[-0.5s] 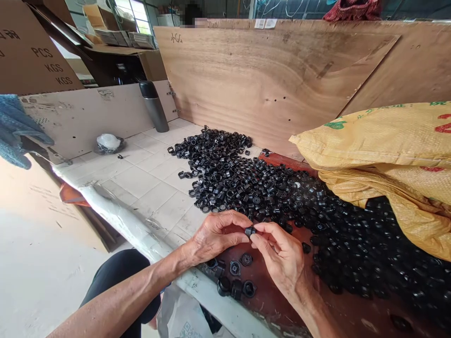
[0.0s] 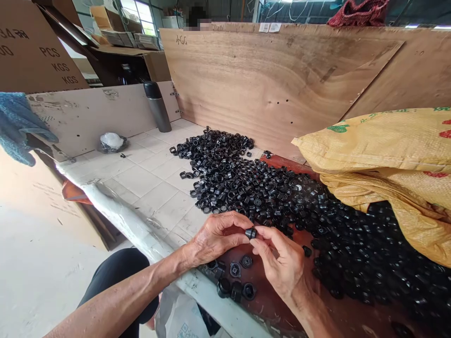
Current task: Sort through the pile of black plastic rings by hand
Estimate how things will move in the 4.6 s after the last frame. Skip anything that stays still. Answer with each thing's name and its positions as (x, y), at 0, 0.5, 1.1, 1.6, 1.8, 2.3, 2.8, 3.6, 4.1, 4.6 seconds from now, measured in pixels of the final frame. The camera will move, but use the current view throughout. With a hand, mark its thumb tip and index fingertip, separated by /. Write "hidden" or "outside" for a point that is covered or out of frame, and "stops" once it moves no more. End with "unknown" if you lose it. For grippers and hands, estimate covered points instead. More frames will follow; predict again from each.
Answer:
black plastic ring: hidden hidden hidden hidden hidden hidden (244, 218) (252, 229) (250, 232) (249, 226)
left hand: (250, 240)/(254, 230) (247, 237)/(250, 227) (249, 243)/(253, 234) (247, 244)/(244, 245) (247, 230)/(251, 223) (234, 217)/(238, 211) (240, 227)/(245, 228) (250, 237)/(254, 227) (251, 239)/(256, 230) (247, 233)/(251, 225)
right hand: (258, 239)/(254, 237) (254, 242)/(259, 259) (253, 241)/(252, 239) (281, 235)/(286, 243) (279, 231)/(270, 224) (260, 240)/(256, 239) (258, 232)/(257, 226) (260, 234)/(260, 222) (260, 236)/(257, 245) (254, 241)/(259, 254)

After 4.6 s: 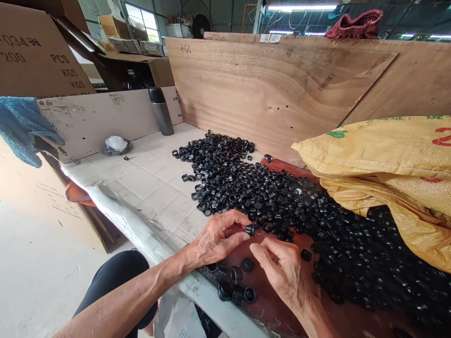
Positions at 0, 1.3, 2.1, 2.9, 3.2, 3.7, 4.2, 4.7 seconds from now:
black plastic ring: hidden hidden (246, 224) (251, 231) (252, 234) (251, 233) (251, 233) (250, 237)
left hand: (248, 236)/(251, 228) (244, 224)/(247, 218) (249, 231)/(250, 219) (254, 238)/(253, 228) (254, 243)/(255, 232) (253, 240)/(253, 232) (253, 241)/(253, 231) (254, 243)/(255, 236)
right hand: (255, 244)/(259, 257) (259, 237)/(252, 229) (257, 235)/(253, 231) (259, 237)/(258, 227) (258, 238)/(258, 227) (258, 240)/(258, 250) (256, 240)/(258, 238) (259, 238)/(261, 238)

